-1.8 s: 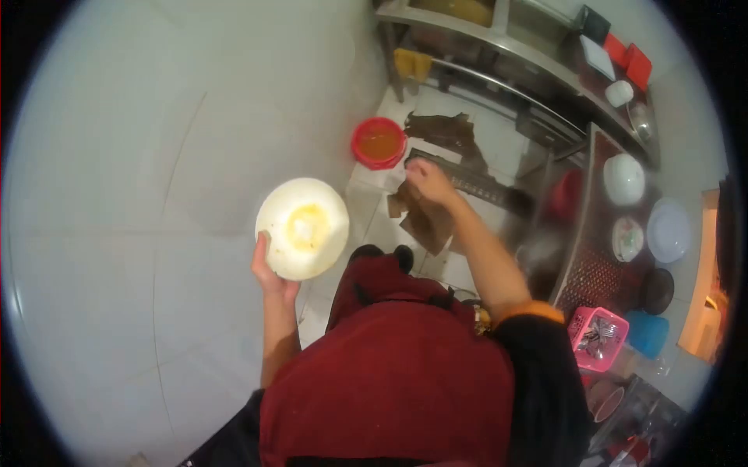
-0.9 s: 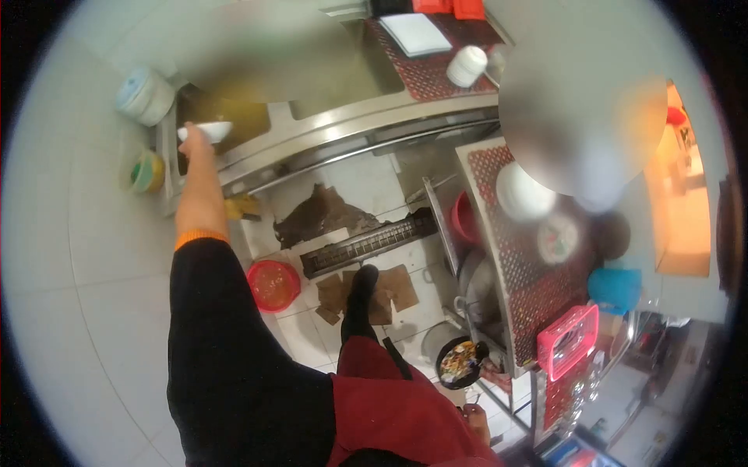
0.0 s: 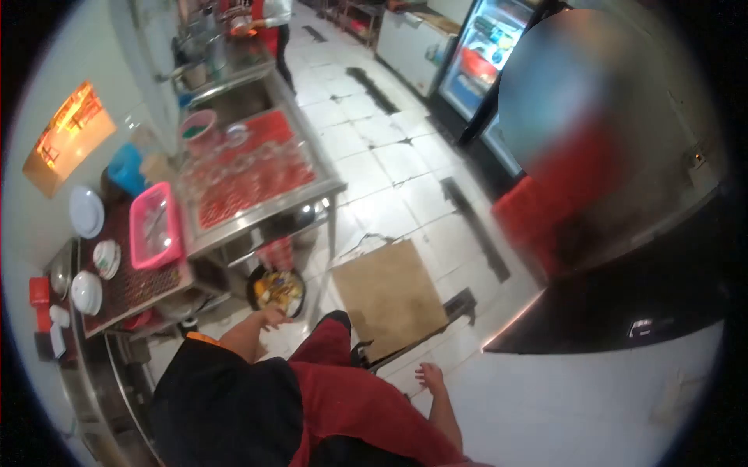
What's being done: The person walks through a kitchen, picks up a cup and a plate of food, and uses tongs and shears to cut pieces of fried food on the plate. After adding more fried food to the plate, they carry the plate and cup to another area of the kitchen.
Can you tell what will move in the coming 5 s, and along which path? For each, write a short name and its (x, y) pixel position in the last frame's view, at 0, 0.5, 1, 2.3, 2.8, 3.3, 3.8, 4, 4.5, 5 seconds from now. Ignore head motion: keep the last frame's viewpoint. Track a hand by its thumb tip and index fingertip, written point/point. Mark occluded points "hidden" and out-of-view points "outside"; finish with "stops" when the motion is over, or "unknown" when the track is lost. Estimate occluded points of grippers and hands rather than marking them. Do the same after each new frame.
left hand: (292, 319)/(288, 314) (408, 212)/(394, 215) (435, 113)/(416, 117) (325, 41)/(323, 45) outside/(325, 2) (298, 10)/(297, 13) outside outside outside/(276, 1) outside
right hand: (421, 362)/(418, 365) (483, 275)/(479, 280) (488, 179)/(490, 183) (374, 8)/(373, 9) (361, 25)/(363, 29) outside (330, 4)/(331, 5) (323, 2)/(324, 4) outside outside

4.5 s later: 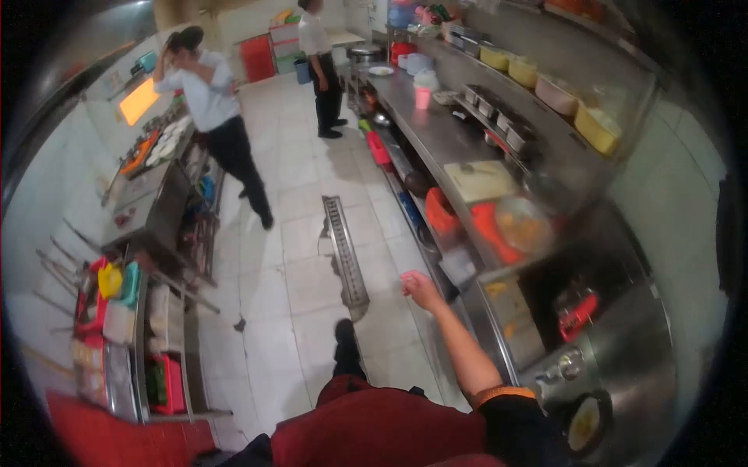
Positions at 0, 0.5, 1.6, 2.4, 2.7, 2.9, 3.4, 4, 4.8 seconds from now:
pink plastic mug: (422, 98) (422, 98) (419, 92) (390, 52) (380, 39) (369, 27) (349, 10) stops
left hand: (286, 427)/(284, 433) (306, 175)/(308, 181) (324, 83)/(324, 88) (371, 72)/(371, 75) (371, 73)/(372, 74) (373, 75)/(375, 77) (348, 84)/(348, 88) (332, 90)/(331, 94) (378, 71)/(381, 74)
right hand: (407, 283)/(404, 282) (416, 200)/(415, 203) (416, 93)/(423, 93) (391, 54)/(398, 55) (378, 43)/(384, 43) (368, 33)/(373, 32) (351, 16)/(354, 12) (341, 12)/(345, 9) (338, 15)/(348, 9)

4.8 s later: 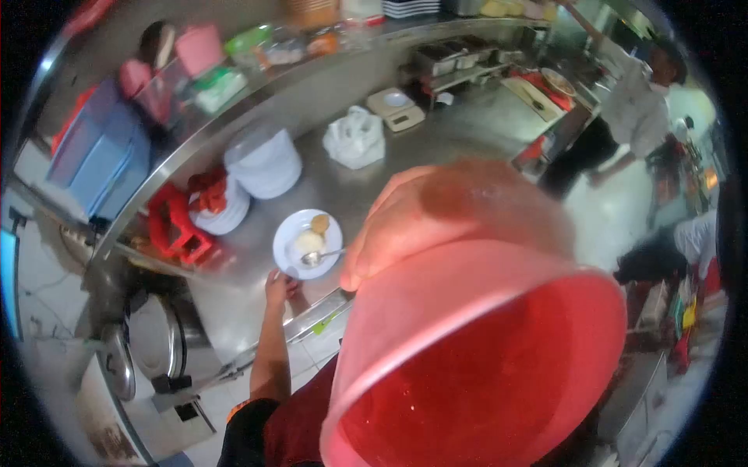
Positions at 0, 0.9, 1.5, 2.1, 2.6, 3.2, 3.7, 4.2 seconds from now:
pink plastic mug: (473, 362) (650, 148) (619, 111) (555, 85) (520, 96) stops
white plate with rice: (307, 244) (392, 195) (471, 156) (491, 131) (505, 119) stops
left hand: (284, 270)/(279, 267) (370, 219)/(365, 214) (454, 170)/(450, 165) (469, 131)/(467, 128) (489, 121)/(485, 120) (485, 110)/(477, 112) (537, 72)/(534, 70) (544, 75)/(539, 79)
right hand: (549, 384)/(452, 261) (653, 173)/(648, 104) (616, 114)/(604, 75) (552, 90)/(552, 77) (523, 98)/(521, 90) (557, 86)/(556, 81) (555, 74)/(554, 76) (547, 96)/(548, 97)

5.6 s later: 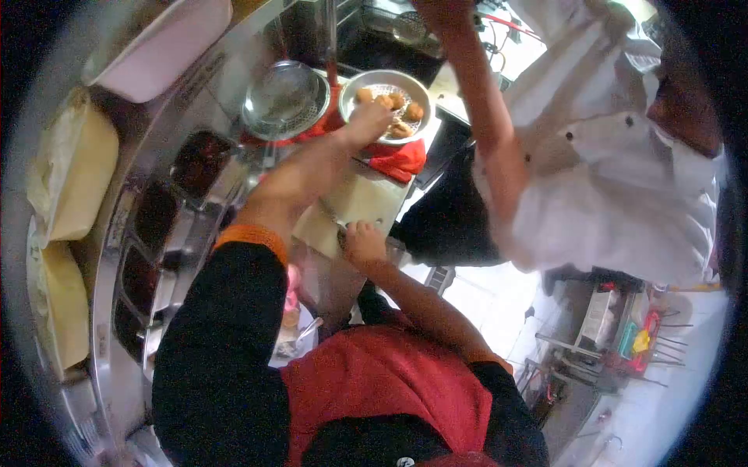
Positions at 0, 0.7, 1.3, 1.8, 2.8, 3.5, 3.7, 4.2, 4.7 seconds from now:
metal tongs: (390, 120) (221, 248) (238, 411) (249, 418) (230, 407) (235, 413) (239, 399) (239, 398) (235, 404)
black-handled kitchen shears: (340, 228) (377, 266) (317, 362) (311, 383) (316, 356) (318, 356) (319, 346) (311, 358) (306, 360)
golden fried food piece: (400, 130) (256, 210) (245, 379) (256, 394) (258, 377) (255, 409) (255, 397) (245, 398) (240, 414)
left hand: (381, 118)/(379, 119) (231, 259)/(215, 242) (247, 406)/(237, 399) (258, 412)/(244, 404) (235, 410)/(230, 393) (237, 414)/(240, 399) (240, 405)/(242, 390) (245, 402)/(248, 390) (240, 409)/(242, 395)
right hand: (345, 236)/(353, 228) (374, 297)/(366, 289) (331, 404)/(326, 376) (325, 416)/(314, 405) (337, 372)/(323, 383) (328, 366)/(324, 383) (331, 367)/(321, 370) (324, 389)/(317, 369) (310, 392)/(312, 377)

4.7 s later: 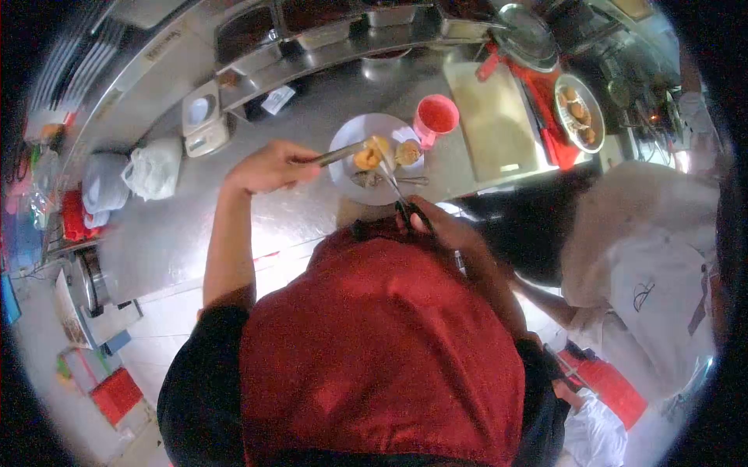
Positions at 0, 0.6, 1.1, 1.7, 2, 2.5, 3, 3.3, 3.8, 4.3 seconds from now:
metal tongs: (337, 154) (327, 139) (341, 155) (335, 157) (336, 159) (333, 157) (352, 169) (319, 162) (325, 152) (330, 149)
black-handled kitchen shears: (400, 196) (403, 190) (400, 186) (394, 187) (393, 188) (396, 184) (393, 181) (418, 186) (393, 191) (376, 191)
golden fried food piece: (372, 153) (379, 141) (379, 126) (362, 131) (360, 132) (354, 134) (338, 115) (338, 115) (337, 130) (343, 133)
left hand: (319, 169)/(325, 163) (310, 156)/(311, 162) (325, 168)/(320, 180) (318, 170)/(320, 174) (321, 170)/(319, 177) (319, 164)/(323, 170) (339, 181)/(342, 184) (315, 175)/(314, 176) (320, 161)/(313, 152) (321, 156)/(315, 154)
right hand: (406, 216)/(401, 211) (404, 205)/(406, 211) (403, 204)/(405, 207) (394, 204)/(401, 211) (396, 204)/(399, 211) (393, 192)/(400, 205) (392, 195)/(395, 190) (418, 200)/(421, 205) (403, 199)/(405, 213) (383, 184)/(373, 214)

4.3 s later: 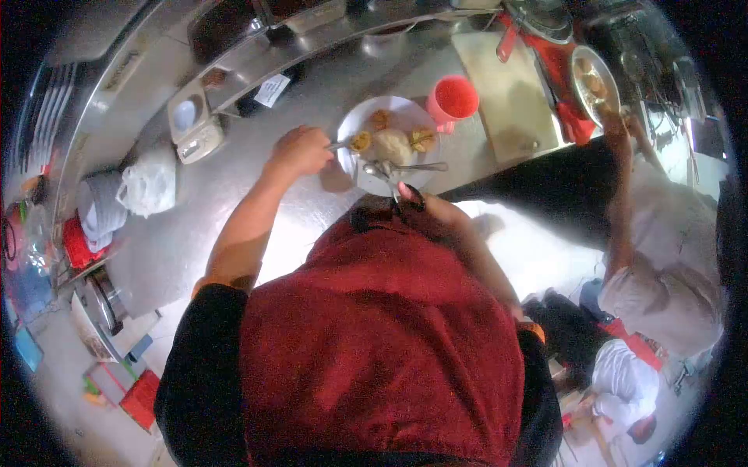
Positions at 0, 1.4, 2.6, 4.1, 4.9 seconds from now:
metal tongs: (339, 144) (334, 142) (339, 125) (360, 127) (350, 132)
black-handled kitchen shears: (395, 187) (410, 184) (403, 112) (412, 138) (402, 138)
left hand: (331, 153)/(324, 151) (330, 156)/(317, 147) (318, 144)/(324, 125) (358, 135)/(339, 137) (348, 139)/(331, 145)
right hand: (402, 181)/(393, 210) (409, 190)/(409, 207) (400, 123)/(422, 115) (411, 146)/(411, 147) (389, 126)/(391, 137)

